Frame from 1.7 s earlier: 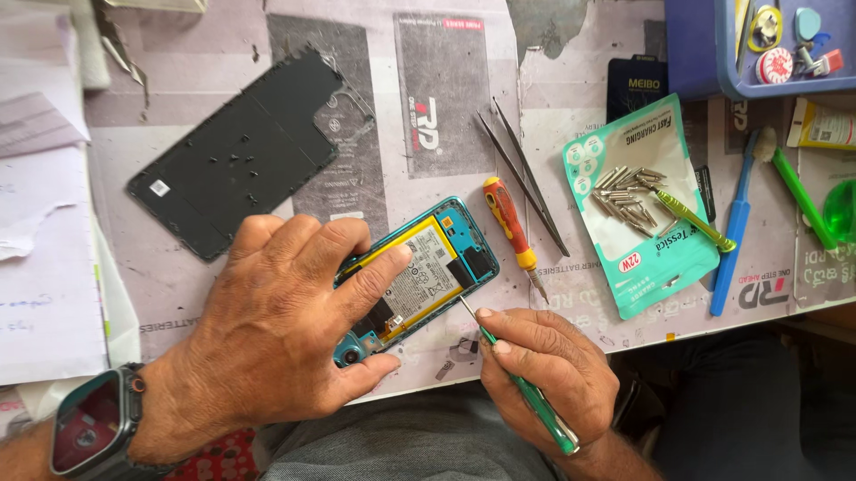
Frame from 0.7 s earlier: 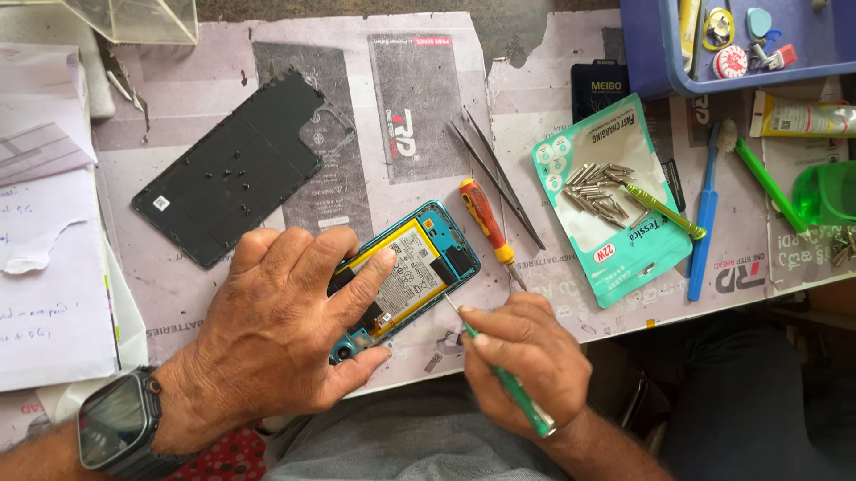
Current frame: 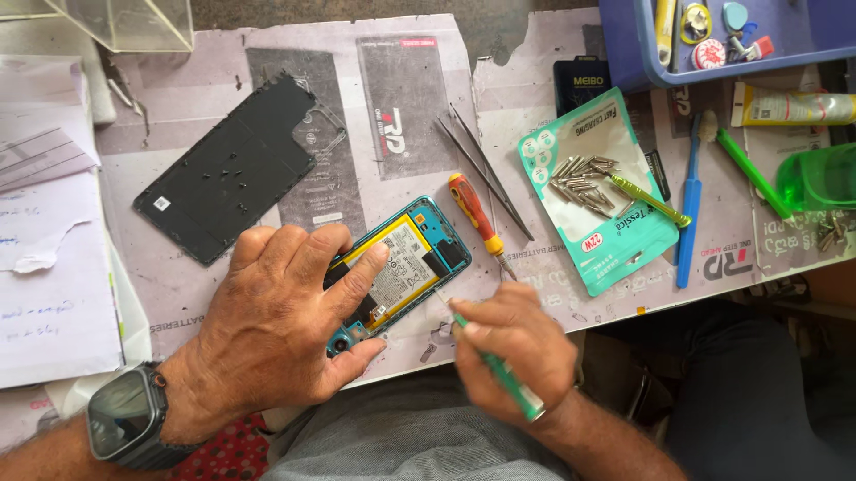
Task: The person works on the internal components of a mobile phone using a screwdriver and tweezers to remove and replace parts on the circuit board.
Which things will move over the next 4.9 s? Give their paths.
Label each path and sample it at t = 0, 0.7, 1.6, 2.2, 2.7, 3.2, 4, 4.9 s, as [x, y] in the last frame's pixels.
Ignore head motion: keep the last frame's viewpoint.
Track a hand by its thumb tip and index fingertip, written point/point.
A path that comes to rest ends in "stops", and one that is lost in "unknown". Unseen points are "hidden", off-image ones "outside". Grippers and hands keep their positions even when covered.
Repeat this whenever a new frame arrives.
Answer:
opened teal smartphone: [393, 275] [386, 285] [386, 277] [384, 286] [384, 284] [378, 301] [369, 301] [374, 283]
green-handled screwdriver: [495, 363] [469, 331] [451, 340] [436, 346] [554, 319] [516, 185] [507, 178] [507, 178]
metal tweezers: [490, 176] [490, 176] [490, 176] [490, 176] [490, 176] [490, 176] [496, 196] [467, 328]
left hand: [376, 353]/[378, 246] [372, 353]/[363, 240] [371, 351]/[363, 238] [372, 353]/[361, 243] [366, 357]/[352, 254] [352, 360]/[354, 265] [353, 364]/[349, 266] [346, 349]/[348, 285]
right hand: [456, 322]/[478, 330] [457, 312]/[437, 291] [451, 316]/[441, 291] [427, 319]/[435, 310] [544, 307]/[547, 280] [503, 200]/[520, 164] [513, 221]/[508, 187] [460, 341]/[459, 309]

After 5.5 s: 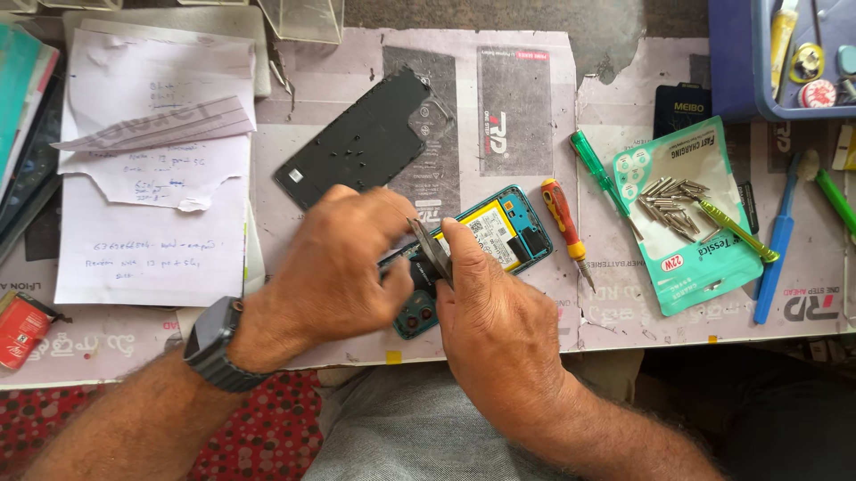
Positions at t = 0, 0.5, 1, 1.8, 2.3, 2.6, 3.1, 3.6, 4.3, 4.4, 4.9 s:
opened teal smartphone: [467, 261] [459, 269] [458, 268] [453, 262] [455, 250] [453, 252] [463, 254] [475, 256] [472, 279] [466, 278] [447, 297]
metal tweezers: [436, 257] [472, 265] [489, 278] [520, 283] [570, 304] [548, 305] [563, 320] [570, 305] [616, 297] [618, 301] [597, 295]
left hand: [396, 262]/[409, 237] [402, 284]/[436, 266] [399, 290]/[422, 274] [399, 286]/[419, 273] [412, 282]/[408, 280] [425, 270]/[429, 253] [447, 330]/[456, 235] [476, 313]/[452, 210] [483, 273]/[454, 254] [477, 267]/[458, 254] [464, 272]/[456, 243]
right hand: [443, 289]/[455, 223] [439, 289]/[468, 222] [450, 308]/[477, 240] [497, 314]/[493, 260] [542, 327]/[535, 286] [529, 327]/[521, 283] [551, 340]/[550, 294] [554, 316]/[561, 290] [609, 310]/[602, 281] [611, 314]/[605, 287] [582, 301]/[584, 285]

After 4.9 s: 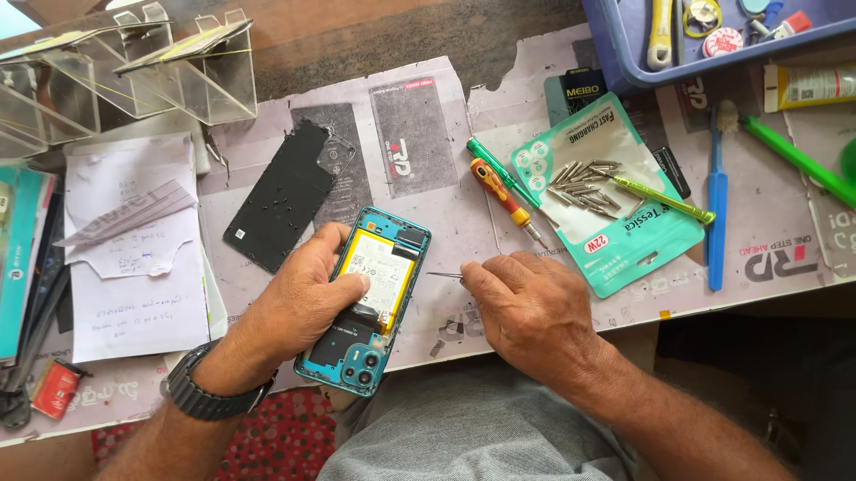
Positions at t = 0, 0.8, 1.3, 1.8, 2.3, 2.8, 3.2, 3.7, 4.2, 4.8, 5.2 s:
opened teal smartphone: [364, 301] [371, 284] [375, 280] [369, 278] [367, 272] [363, 270] [361, 270] [359, 273] [362, 279] stops
metal tweezers: [464, 277] [457, 266] [456, 261] [455, 252] [455, 245] [464, 232] [459, 239] [505, 277] [567, 328] [492, 287] [510, 282]
left hand: [369, 276]/[371, 251] [380, 275]/[338, 266] [391, 269]/[344, 250] [411, 247]/[420, 216] [408, 243]/[419, 213] [406, 245]/[417, 215] stops
right hand: [476, 284]/[467, 269] [478, 284]/[458, 255] [473, 272]/[456, 252] [476, 268]/[459, 243] [475, 257]/[458, 235] [481, 247]/[466, 226] [478, 250]/[460, 229] [478, 259]/[470, 235] [494, 291]/[486, 267] [455, 271]/[450, 254] [471, 269]/[483, 258]

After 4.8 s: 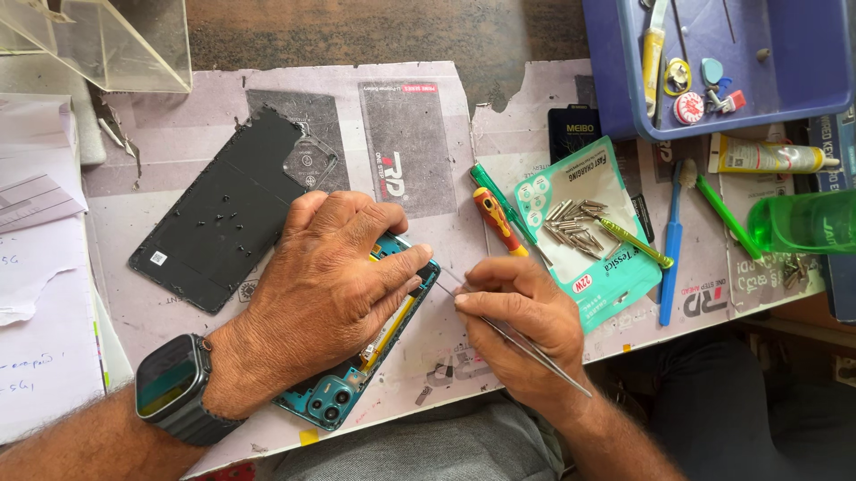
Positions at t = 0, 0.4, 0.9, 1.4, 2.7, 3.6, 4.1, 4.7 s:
metal tweezers: [511, 334] [522, 326] [515, 334] [523, 327] [524, 316] [524, 318] [516, 323] [514, 322]
right hand: [461, 312]/[465, 297] [473, 307]/[494, 299] [469, 307]/[491, 304] [470, 304]/[494, 304] [466, 300]/[492, 300] [473, 293]/[498, 294] [461, 301]/[486, 300] [460, 300]/[488, 303]

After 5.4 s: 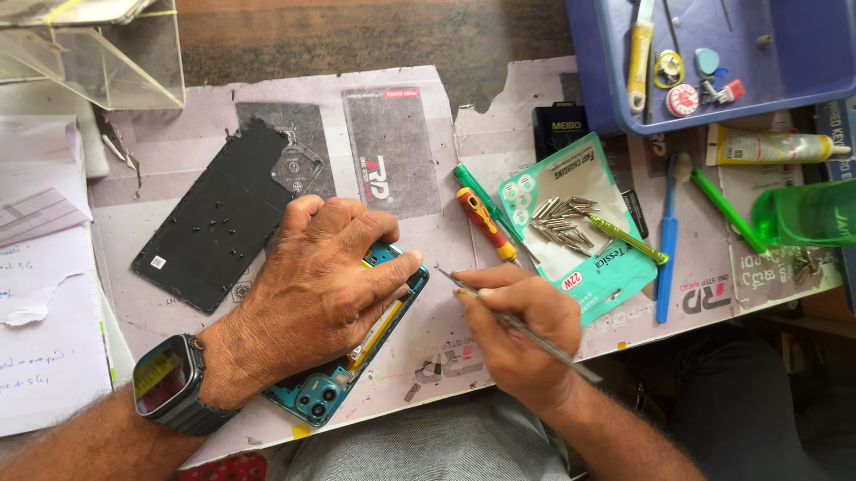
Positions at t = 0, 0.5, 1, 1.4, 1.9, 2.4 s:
metal tweezers: [518, 323] [459, 301] [417, 310] [567, 373] [501, 345] [504, 337]
right hand: [462, 298]/[487, 299] [440, 289]/[440, 269] [426, 304]/[445, 291] [502, 341]/[501, 331] [450, 323]/[451, 307] [454, 317]/[457, 299]

